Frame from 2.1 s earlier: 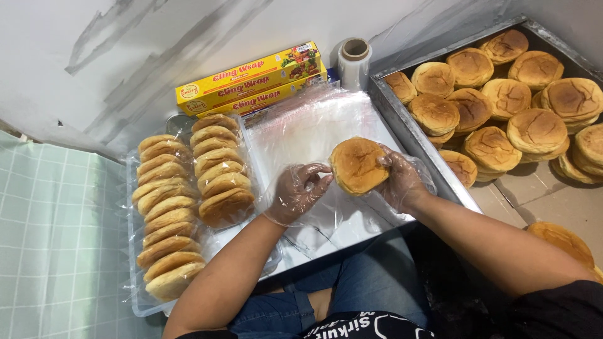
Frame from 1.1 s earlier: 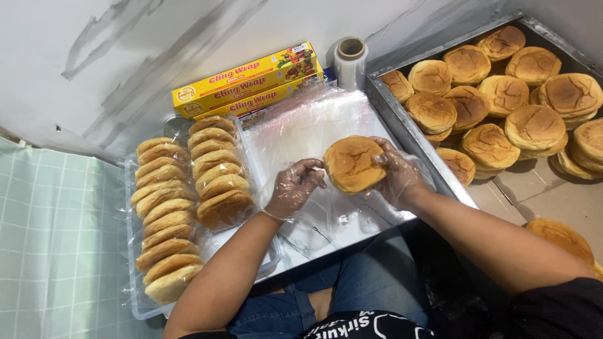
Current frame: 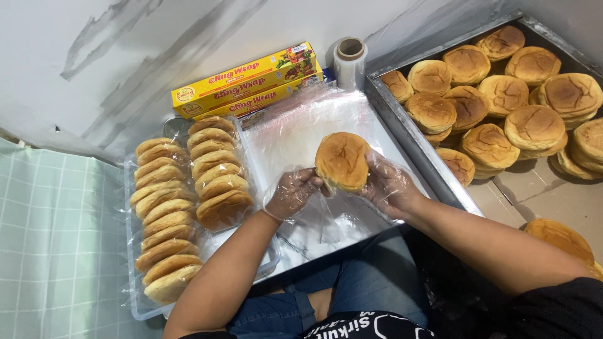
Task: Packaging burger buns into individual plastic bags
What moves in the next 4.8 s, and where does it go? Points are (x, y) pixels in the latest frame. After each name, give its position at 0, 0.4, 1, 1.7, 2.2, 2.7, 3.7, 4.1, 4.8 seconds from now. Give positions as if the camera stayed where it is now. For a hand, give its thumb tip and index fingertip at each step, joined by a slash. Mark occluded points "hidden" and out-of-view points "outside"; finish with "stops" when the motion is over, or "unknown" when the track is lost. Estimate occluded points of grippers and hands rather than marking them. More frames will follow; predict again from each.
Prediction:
golden burger bun: (343, 162) (342, 162) (347, 165) (375, 136) (366, 156) (345, 166) (350, 172) (346, 160) (333, 151)
clear plastic bag: hidden hidden hidden hidden (310, 152) (314, 157) (324, 160) (333, 161) (333, 159)
left hand: (325, 178)/(329, 182) (328, 188)/(325, 177) (339, 188)/(331, 179) (315, 175)/(319, 156) (307, 163)/(316, 145) (310, 166)/(317, 148) (331, 182)/(340, 156) (338, 193)/(352, 166) (342, 216)/(365, 190)
right hand: (366, 155)/(351, 151) (364, 156)/(353, 139) (343, 187)/(361, 140) (365, 160)/(396, 117) (356, 180)/(399, 130) (339, 189)/(369, 142) (344, 190)/(363, 147) (343, 180)/(352, 151) (352, 175)/(342, 160)

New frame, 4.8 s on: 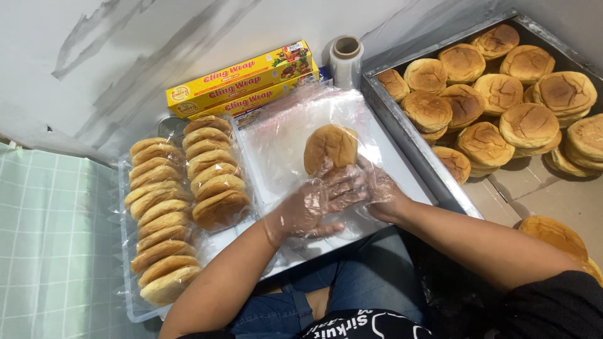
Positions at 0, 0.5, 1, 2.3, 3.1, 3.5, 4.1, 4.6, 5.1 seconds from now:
golden burger bun: (331, 151) (330, 156) (324, 168) (311, 159) (330, 169) (326, 172) (330, 172) (333, 177) (337, 179)
clear plastic bag: (331, 158) (331, 158) (328, 167) (316, 164) (330, 167) (327, 171) (331, 172) (333, 176) (337, 179)
left hand: (341, 216)/(364, 190) (320, 177)/(287, 134) (324, 180)/(319, 162) (307, 168)/(310, 163) (300, 150)/(309, 149) (301, 150)/(309, 148) (303, 156)/(307, 158) (310, 162)/(311, 170) (307, 165)/(306, 175)
right hand: (350, 175)/(340, 159) (352, 171)/(339, 152) (350, 185)/(338, 165) (340, 177)/(339, 167) (358, 149)/(356, 141) (357, 147)/(350, 148) (360, 144)/(360, 151) (357, 147)/(363, 158) (356, 154)/(363, 160)

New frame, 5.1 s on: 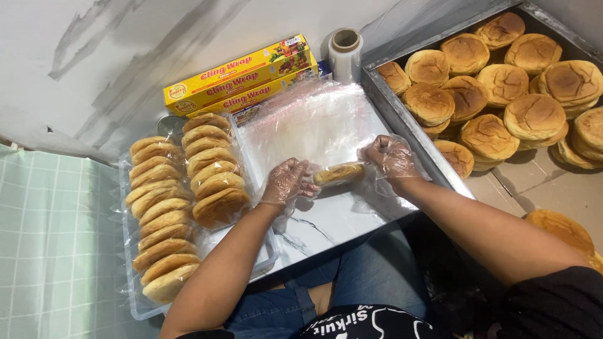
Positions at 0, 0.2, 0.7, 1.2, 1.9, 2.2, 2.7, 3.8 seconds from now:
golden burger bun: (338, 174) (338, 176) (329, 181) (336, 169) (322, 176) (325, 188) (327, 190) (316, 172)
clear plastic bag: (338, 174) (338, 176) (329, 181) (336, 172) (322, 181) (325, 189) (329, 188) (321, 174)
left hand: (308, 161)/(307, 171) (311, 166)/(307, 173) (311, 172)/(301, 179) (314, 157)/(295, 145) (332, 179)/(330, 172) (327, 190)/(330, 188) (338, 191)/(333, 185) (324, 168)/(317, 166)
right hand: (358, 148)/(365, 155) (359, 155)/(366, 158) (340, 183)/(330, 168) (346, 179)/(338, 154) (326, 181)/(325, 161) (342, 169)/(348, 140) (351, 152)/(353, 156) (343, 179)/(342, 151)

